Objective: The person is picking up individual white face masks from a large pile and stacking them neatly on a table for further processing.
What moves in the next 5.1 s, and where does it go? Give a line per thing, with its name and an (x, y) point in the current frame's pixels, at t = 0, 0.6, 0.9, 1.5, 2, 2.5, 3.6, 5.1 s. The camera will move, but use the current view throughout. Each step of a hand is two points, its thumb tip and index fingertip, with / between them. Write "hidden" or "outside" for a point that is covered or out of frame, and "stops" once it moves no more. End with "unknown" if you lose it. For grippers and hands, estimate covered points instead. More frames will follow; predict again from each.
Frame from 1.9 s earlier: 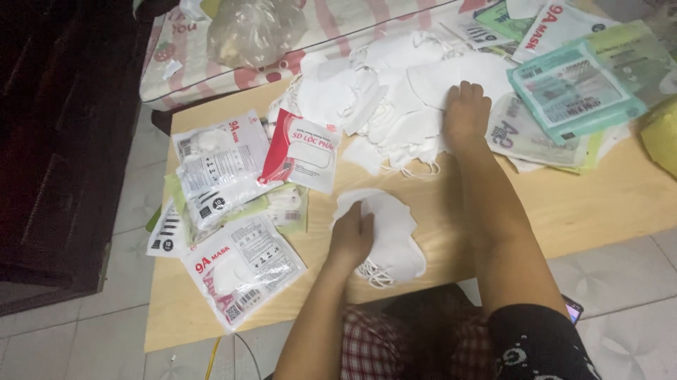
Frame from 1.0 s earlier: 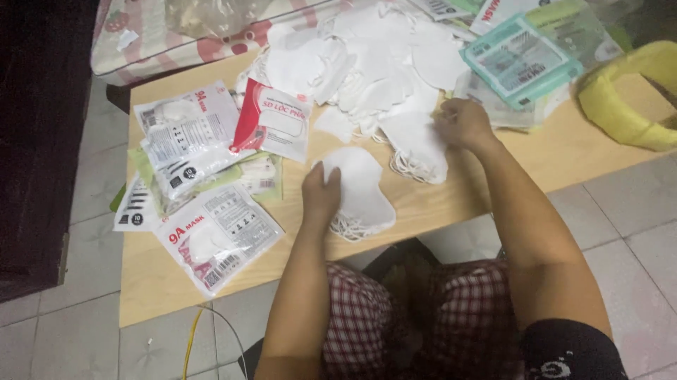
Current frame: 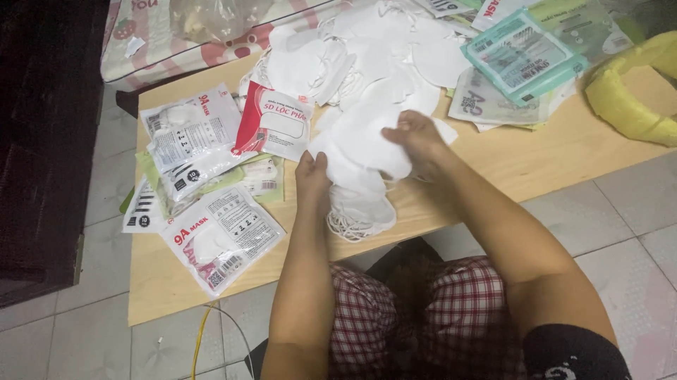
stack of white face masks: (362, 208) (362, 208) (362, 208) (362, 208) (362, 208) (362, 208) (362, 208) (358, 192)
white face mask: (365, 142) (342, 155) (346, 159) (347, 167) hidden hidden hidden hidden
white face mask: hidden (408, 134) (410, 135) (400, 123) (365, 149) (360, 157) (353, 160) hidden
left hand: (320, 154)/(319, 146) (323, 151)/(307, 140) (326, 155)/(301, 131) (326, 156)/(325, 149) (322, 151)/(325, 150) (320, 150)/(326, 151) (327, 155)/(312, 138) (328, 155)/(310, 135)
right hand: (385, 134)/(394, 125) (424, 137)/(440, 116) (428, 141)/(437, 123) (420, 114)/(428, 102) (386, 134)/(384, 126) (393, 131)/(388, 123) (424, 154)/(432, 131) (414, 152)/(433, 125)

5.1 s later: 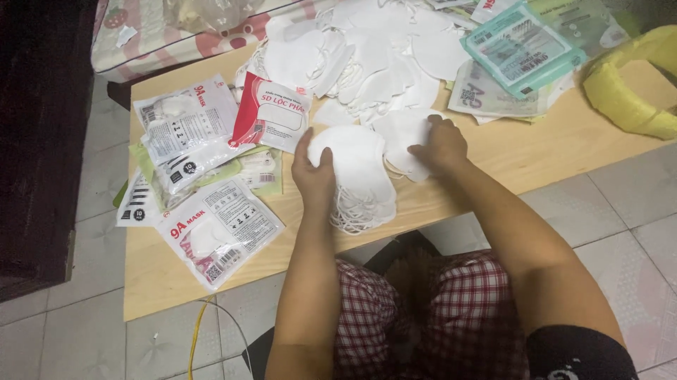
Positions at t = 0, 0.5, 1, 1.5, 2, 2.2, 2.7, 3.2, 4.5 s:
white face mask: (406, 139) (402, 136) (406, 129) (372, 180) stops
left hand: (328, 149)/(310, 128) (329, 151)/(329, 142) stops
right hand: (413, 147)/(433, 120) (398, 162)/(412, 137) (411, 122)/(412, 121) (381, 148)/(378, 142) (412, 160)/(413, 151) (407, 160)/(414, 145) (421, 146)/(422, 146) (415, 150)/(419, 149) (411, 161)/(413, 154)

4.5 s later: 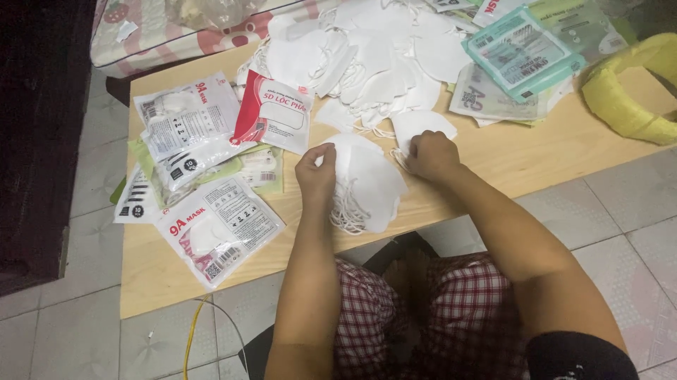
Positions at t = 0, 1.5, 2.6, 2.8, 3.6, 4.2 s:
left hand: (330, 147)/(329, 144) (332, 155)/(331, 148) (333, 158)/(317, 140) (331, 161)/(327, 145) (328, 158)/(325, 157) (326, 147)/(325, 143)
right hand: (412, 161)/(414, 154) (360, 201)/(372, 157) (389, 175)/(397, 146) (400, 170)/(397, 145) (401, 160)/(403, 141) (435, 132)/(434, 127)

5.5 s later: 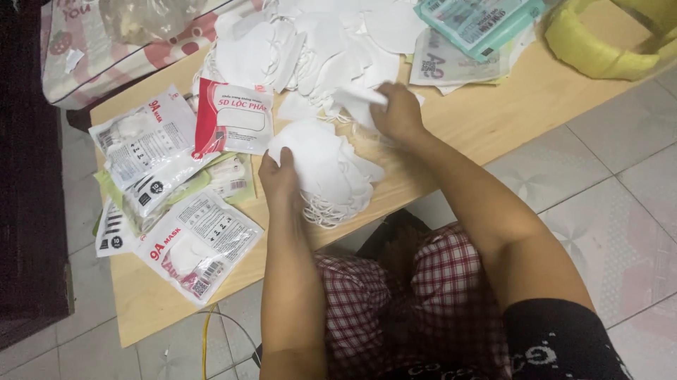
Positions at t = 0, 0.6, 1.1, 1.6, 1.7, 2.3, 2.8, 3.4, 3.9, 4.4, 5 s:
stack of white face masks: (325, 171) (317, 173) (325, 170) (318, 176) (319, 186) (329, 195) (329, 195) (347, 158) (357, 145) (338, 164) (338, 164)
white face mask: (360, 106) (287, 155) (294, 156) (288, 159) hidden hidden hidden hidden hidden hidden hidden
white face mask: hidden (388, 114) (396, 125) (337, 103) (309, 145) (282, 145) (286, 145) (246, 148) (278, 159) (297, 169) (297, 177)
white face mask: hidden hidden hidden hidden hidden hidden hidden hidden (363, 120) (371, 122) (322, 121)
left hand: (283, 148)/(276, 144) (264, 159)/(254, 152) (271, 153)/(254, 145) (272, 161)/(241, 141) (262, 150)/(243, 139) (248, 155)/(219, 136) (265, 153)/(259, 138) (229, 154)/(215, 148) (255, 158)/(247, 150) (275, 155)/(273, 149) (263, 140)/(279, 145)
right hand: (373, 106)/(375, 93) (307, 120)/(315, 96) (362, 126)/(358, 125) (327, 121)/(314, 108) (313, 144)/(293, 132) (274, 144)/(287, 109) (277, 143)/(287, 112) (316, 183)/(307, 144) (368, 134)/(372, 120) (394, 123)/(408, 105) (357, 112)/(352, 110)

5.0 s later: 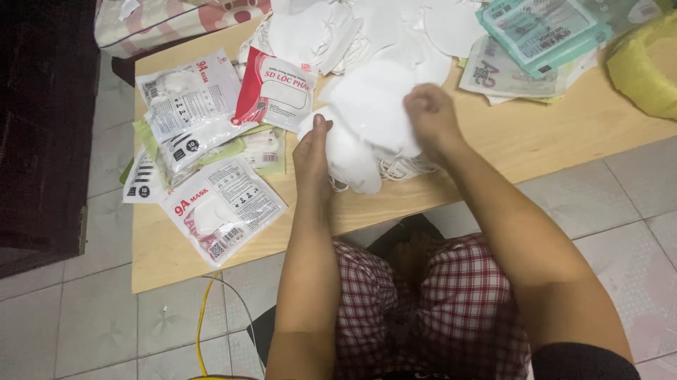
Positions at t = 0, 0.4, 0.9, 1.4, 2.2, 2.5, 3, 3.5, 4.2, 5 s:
white face mask: (376, 106) (347, 136) (349, 134) (345, 133) hidden hidden hidden hidden hidden hidden
white face mask: hidden (404, 117) (412, 119) (411, 119) (354, 145) (348, 143) (348, 144) hidden hidden hidden
white face mask: hidden hidden hidden hidden hidden (410, 120) (379, 118) (350, 144) (347, 145) hidden
white face mask: hidden hidden hidden hidden hidden hidden hidden (403, 121) (410, 122) (367, 140)
left hand: (318, 114)/(328, 123) (325, 131)/(317, 126) (328, 136)/(319, 114) (328, 133)/(329, 121) (327, 131)/(323, 124) (324, 132)/(298, 107) (331, 118)/(327, 120) (323, 137)/(304, 110) (325, 138)/(325, 124) (322, 126)/(322, 126)
right hand: (413, 102)/(408, 99) (410, 122)/(417, 103) (434, 118)/(433, 116) (427, 127)/(425, 125) (371, 130)/(365, 127) (421, 136)/(423, 119) (385, 124)/(384, 114) (403, 139)/(408, 117) (420, 128)/(427, 118) (365, 139)/(374, 129)

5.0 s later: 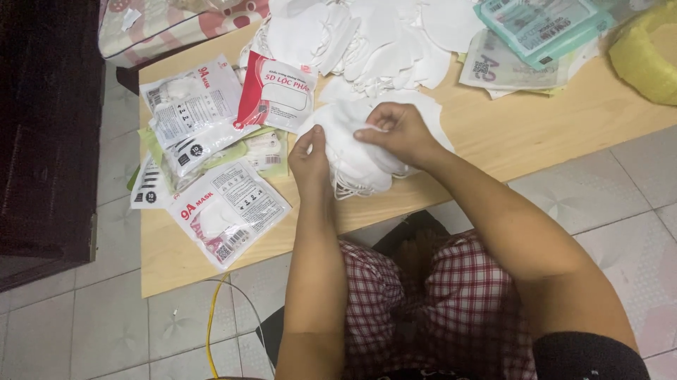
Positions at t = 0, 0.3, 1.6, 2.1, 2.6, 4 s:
white face mask: (362, 139) (353, 143) (339, 140) (338, 144) hidden hidden
white face mask: hidden hidden hidden (393, 125) (348, 144) (341, 140)
right hand: (359, 138)/(368, 129) (350, 148)/(354, 134) (362, 138)/(360, 129) (411, 117)/(411, 112) (357, 142)/(351, 133) (350, 158)/(346, 145)

